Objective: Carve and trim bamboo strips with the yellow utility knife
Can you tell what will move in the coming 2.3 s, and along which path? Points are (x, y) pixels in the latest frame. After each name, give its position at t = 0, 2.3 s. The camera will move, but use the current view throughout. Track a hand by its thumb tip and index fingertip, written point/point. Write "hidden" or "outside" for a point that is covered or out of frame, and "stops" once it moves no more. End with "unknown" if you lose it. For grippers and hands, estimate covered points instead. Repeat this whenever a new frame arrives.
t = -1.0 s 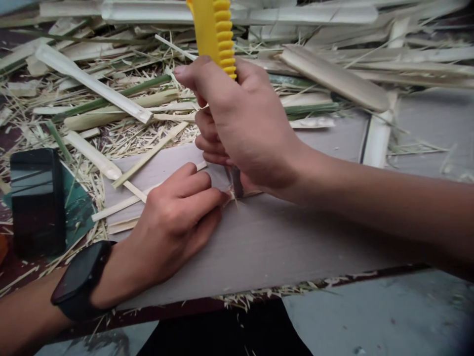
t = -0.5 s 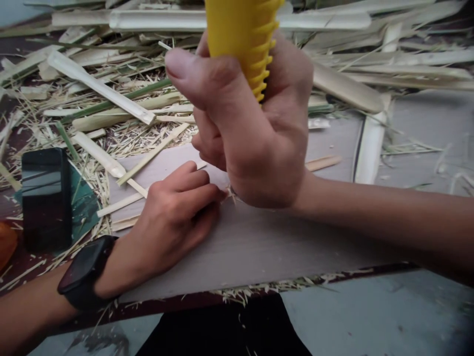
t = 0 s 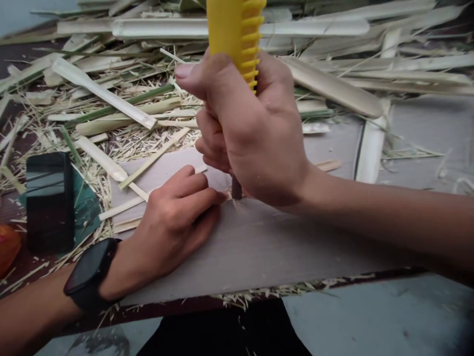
yellow utility knife: (237, 59) (223, 76)
right hand: (173, 67)/(193, 88) (165, 74)/(193, 96)

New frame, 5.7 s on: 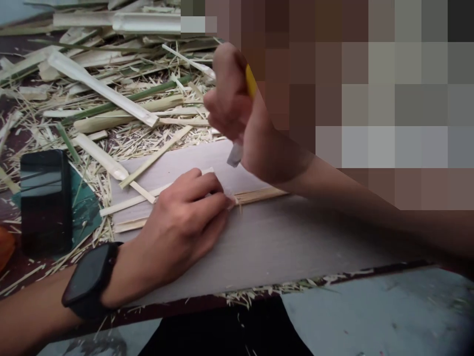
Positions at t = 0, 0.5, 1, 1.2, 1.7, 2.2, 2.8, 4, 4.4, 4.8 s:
yellow utility knife: hidden (246, 62) (227, 76) (221, 80) (231, 106) stops
thin notched bamboo strip: (237, 200) (231, 192) (236, 200) (233, 198) (219, 181) (214, 178) (255, 333) (223, 171) (216, 175) (220, 181)
left hand: (229, 204)/(227, 214) (222, 196)/(225, 205) (230, 203)/(229, 210) (228, 202)/(228, 203) (206, 188)/(208, 186) (204, 189)/(194, 197) (235, 321)/(222, 340) (223, 196)/(220, 207) (225, 194)/(217, 209) (221, 205)/(220, 219)

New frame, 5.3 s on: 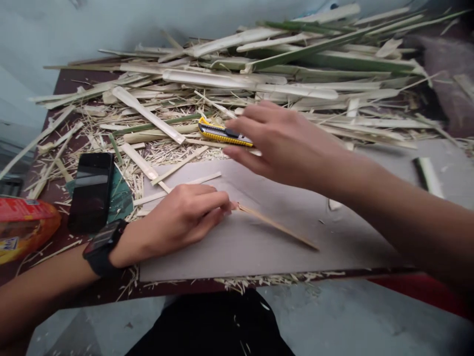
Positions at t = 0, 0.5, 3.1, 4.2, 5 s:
yellow utility knife: (238, 137) (228, 126) hidden (235, 112) (216, 122)
thin notched bamboo strip: (238, 206) (229, 197) (230, 193) stops
left hand: (224, 209)/(230, 218) (222, 200)/(221, 211) (219, 198)/(222, 207) (219, 196)/(223, 206) (221, 197)/(225, 204)
right hand: (228, 151)/(230, 138) (218, 131)/(226, 133) unknown

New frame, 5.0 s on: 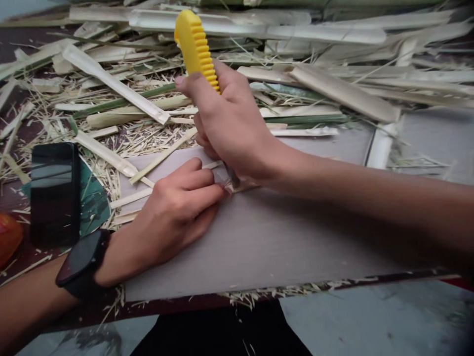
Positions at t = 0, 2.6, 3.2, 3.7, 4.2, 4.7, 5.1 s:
yellow utility knife: (207, 84) hidden (227, 70) (219, 77) (223, 96) (226, 112) (229, 112)
thin notched bamboo strip: (231, 189) (232, 188) (230, 188) (231, 189) (231, 189) (225, 190) (224, 201)
left hand: (221, 196)/(226, 203) (218, 195)/(227, 202) (218, 195)/(226, 204) (220, 197)/(224, 206) (219, 197)/(221, 207) (204, 195)/(216, 200) (209, 206)/(209, 210)

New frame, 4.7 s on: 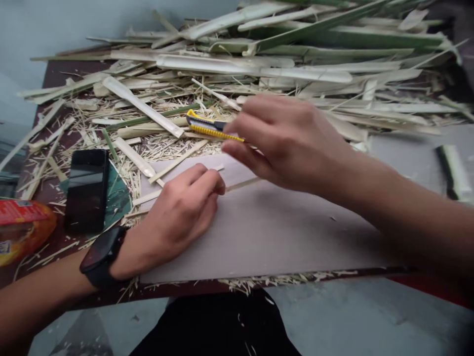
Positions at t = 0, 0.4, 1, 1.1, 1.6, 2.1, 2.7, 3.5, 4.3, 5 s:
thin notched bamboo strip: (227, 189) (227, 196) (241, 206) (237, 192) (226, 190) (246, 271) (228, 181) (229, 179) (240, 184) (243, 180)
left hand: (210, 192)/(220, 196) (215, 199)/(216, 199) (225, 212)/(219, 212) (221, 196)/(216, 188) (215, 197)/(200, 208) (232, 265)/(221, 280) (222, 192)/(216, 200) (227, 195)/(228, 205) (235, 199)/(239, 213) (226, 199)/(229, 197)
right hand: (220, 151)/(228, 140) (239, 185)/(246, 193) (244, 211)/(249, 207) (241, 197)/(241, 187) (242, 181)/(245, 181) (249, 274)/(269, 270) (246, 175)/(258, 182) (238, 179)/(238, 179) (238, 192)/(246, 208) (248, 202)/(259, 214)

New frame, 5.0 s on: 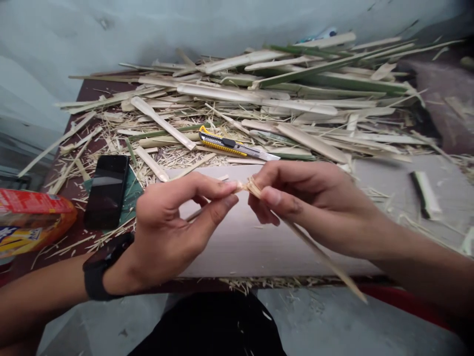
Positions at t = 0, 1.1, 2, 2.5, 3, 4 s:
thin notched bamboo strip: (248, 185) (253, 221) (247, 222) (247, 231) (247, 223) (249, 191)
left hand: (234, 199)/(238, 196) (237, 217)/(251, 219) (226, 226)/(235, 225) (233, 232)/(236, 237) (234, 233)/(244, 229) (234, 205)/(234, 206)
right hand: (251, 200)/(259, 211) (231, 230)/(243, 214) (239, 225)/(251, 223) (242, 231)/(256, 237) (243, 229)/(247, 224) (249, 208)/(270, 194)

